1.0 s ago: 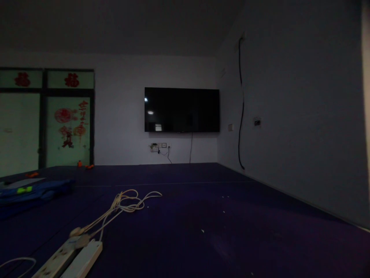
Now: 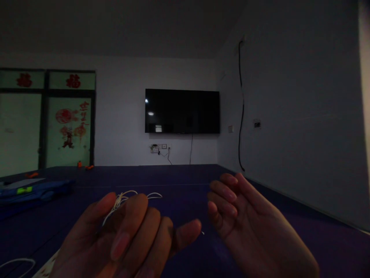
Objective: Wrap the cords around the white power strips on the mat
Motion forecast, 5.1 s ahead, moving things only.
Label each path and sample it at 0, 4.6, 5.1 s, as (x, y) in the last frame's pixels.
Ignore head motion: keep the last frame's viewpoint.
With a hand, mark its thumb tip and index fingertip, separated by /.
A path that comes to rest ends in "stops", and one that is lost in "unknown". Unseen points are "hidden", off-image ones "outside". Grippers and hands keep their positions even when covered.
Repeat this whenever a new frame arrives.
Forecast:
right hand: (234, 180)/(236, 186) (206, 227)/(208, 242) (208, 227)/(209, 244)

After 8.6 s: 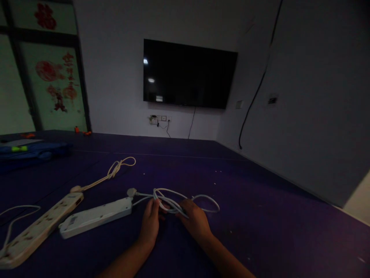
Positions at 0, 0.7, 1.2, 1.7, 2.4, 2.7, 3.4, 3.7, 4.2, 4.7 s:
left hand: (159, 198)/(163, 203) (172, 205)/(172, 209) (158, 198)/(161, 202) (155, 198)/(157, 203) (169, 204)/(171, 197) (170, 208)/(171, 197) (168, 207)/(170, 203) (168, 207)/(170, 202) (169, 213)/(173, 208) (168, 213)/(173, 211)
right hand: (180, 215)/(175, 210) (177, 212)/(176, 213) (184, 206)/(178, 203) (190, 201)/(188, 193) (169, 231)/(166, 211) (175, 214)/(169, 210) (229, 186)/(225, 190) (239, 192)/(238, 197) (185, 205)/(179, 197) (186, 197)/(184, 204)

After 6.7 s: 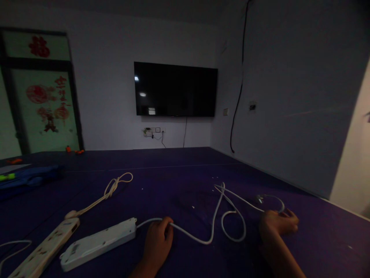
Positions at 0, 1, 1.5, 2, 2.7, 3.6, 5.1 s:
white power strip with blue sockets and cord: (101, 242) (103, 243) (129, 234) (153, 212) (162, 221) (165, 230) (168, 251)
left hand: (168, 226)/(174, 225) (159, 224)/(165, 215) (148, 231)/(153, 208) (153, 219)/(147, 213) (161, 220)/(160, 225) (167, 223)/(169, 224) (171, 251)/(178, 237)

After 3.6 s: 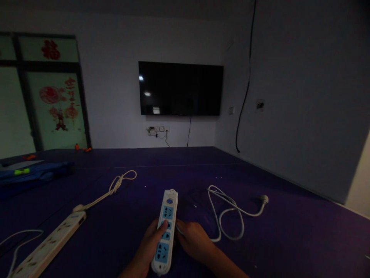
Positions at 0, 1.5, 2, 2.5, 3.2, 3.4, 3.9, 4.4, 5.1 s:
white power strip with blue sockets and cord: (166, 228) (169, 248) (159, 230) (151, 224) (170, 256) (176, 269) (166, 236) (160, 229) (155, 225)
left hand: (168, 221)/(171, 222) (170, 248)/(179, 234) (164, 220)/(160, 214) (156, 212)/(147, 203) (180, 263)/(188, 228) outside/(189, 248) (171, 229)/(169, 217) (166, 219)/(152, 202) (160, 213)/(145, 200)
right hand: (180, 233)/(172, 230) (183, 222)/(180, 226) (183, 221)/(185, 226) (184, 222)/(186, 225) (189, 215)/(187, 214) (187, 212)/(185, 214) (188, 223)/(182, 225) (186, 221)/(182, 222) (185, 221)/(182, 222)

